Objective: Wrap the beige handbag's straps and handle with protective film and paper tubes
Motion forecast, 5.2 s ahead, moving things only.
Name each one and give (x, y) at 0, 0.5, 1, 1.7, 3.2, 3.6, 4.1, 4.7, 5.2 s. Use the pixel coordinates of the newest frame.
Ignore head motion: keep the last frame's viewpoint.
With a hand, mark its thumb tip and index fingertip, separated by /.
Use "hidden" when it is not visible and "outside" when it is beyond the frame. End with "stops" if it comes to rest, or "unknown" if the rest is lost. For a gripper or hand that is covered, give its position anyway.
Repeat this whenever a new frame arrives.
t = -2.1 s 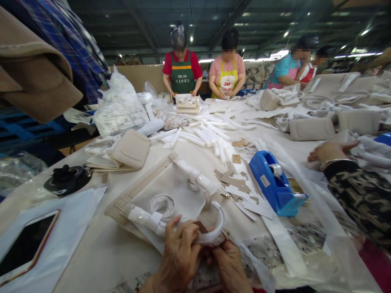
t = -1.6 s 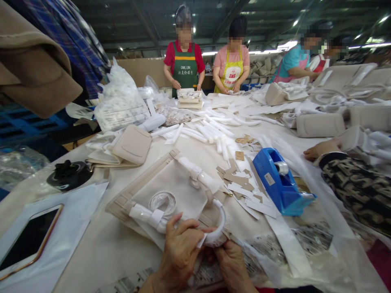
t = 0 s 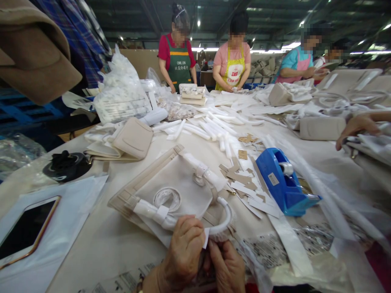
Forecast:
left hand: (199, 239)/(207, 243) (207, 264)/(212, 243) (206, 234)/(204, 245) (205, 231)/(205, 235) (205, 236)/(209, 242) (204, 235)/(208, 240) (204, 232)/(206, 241) (205, 239)/(211, 241) (206, 242)/(210, 241)
right hand: (208, 238)/(207, 251) (210, 240)/(207, 246) (210, 239)/(208, 250) (210, 244)/(206, 255) (204, 242)/(205, 250) (206, 241)/(206, 257) (204, 237)/(206, 251) (205, 235)/(210, 252) (209, 247)/(215, 257)

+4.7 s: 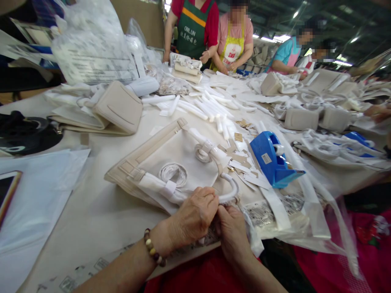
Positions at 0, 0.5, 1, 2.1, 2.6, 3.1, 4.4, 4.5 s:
left hand: (213, 208)/(218, 209) (216, 210)/(217, 209) (215, 206)/(217, 208) (210, 199)/(215, 205) (214, 203)/(215, 211) (214, 206)/(215, 212) (215, 201)/(222, 208) (213, 203)/(220, 208)
right hand: (213, 204)/(218, 218) (219, 213)/(226, 221) (215, 207)/(216, 217) (214, 205)/(212, 215) (213, 205)/(216, 213) (213, 205)/(213, 217) (312, 164)/(305, 166) (301, 161)/(298, 170)

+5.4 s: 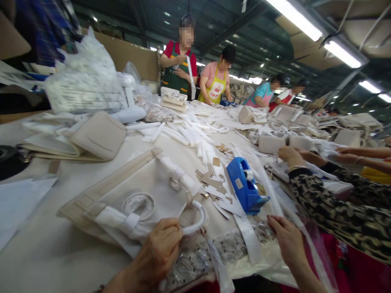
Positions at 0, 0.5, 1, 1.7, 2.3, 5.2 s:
left hand: (176, 235)/(184, 242) (172, 237)/(183, 224) (173, 237)/(182, 222) (171, 237)/(181, 227) (172, 235)/(181, 226) unknown
right hand: (266, 213)/(266, 219) (178, 248)/(176, 256) (178, 234)/(179, 248) (179, 241)/(178, 242) (186, 236)/(183, 233) unknown

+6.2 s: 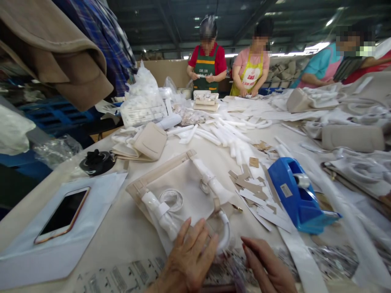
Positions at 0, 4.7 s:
beige handbag with wrapped straps: (176, 199) (192, 219)
left hand: (208, 255)/(215, 241) (150, 244)/(153, 203)

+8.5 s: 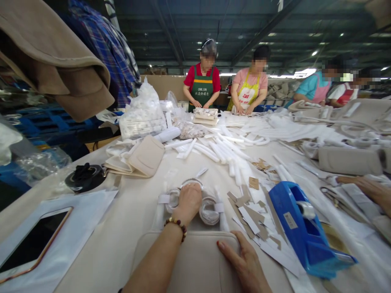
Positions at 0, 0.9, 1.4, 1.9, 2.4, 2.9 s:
beige handbag with wrapped straps: (188, 254) (195, 231) (198, 222) (196, 226) stops

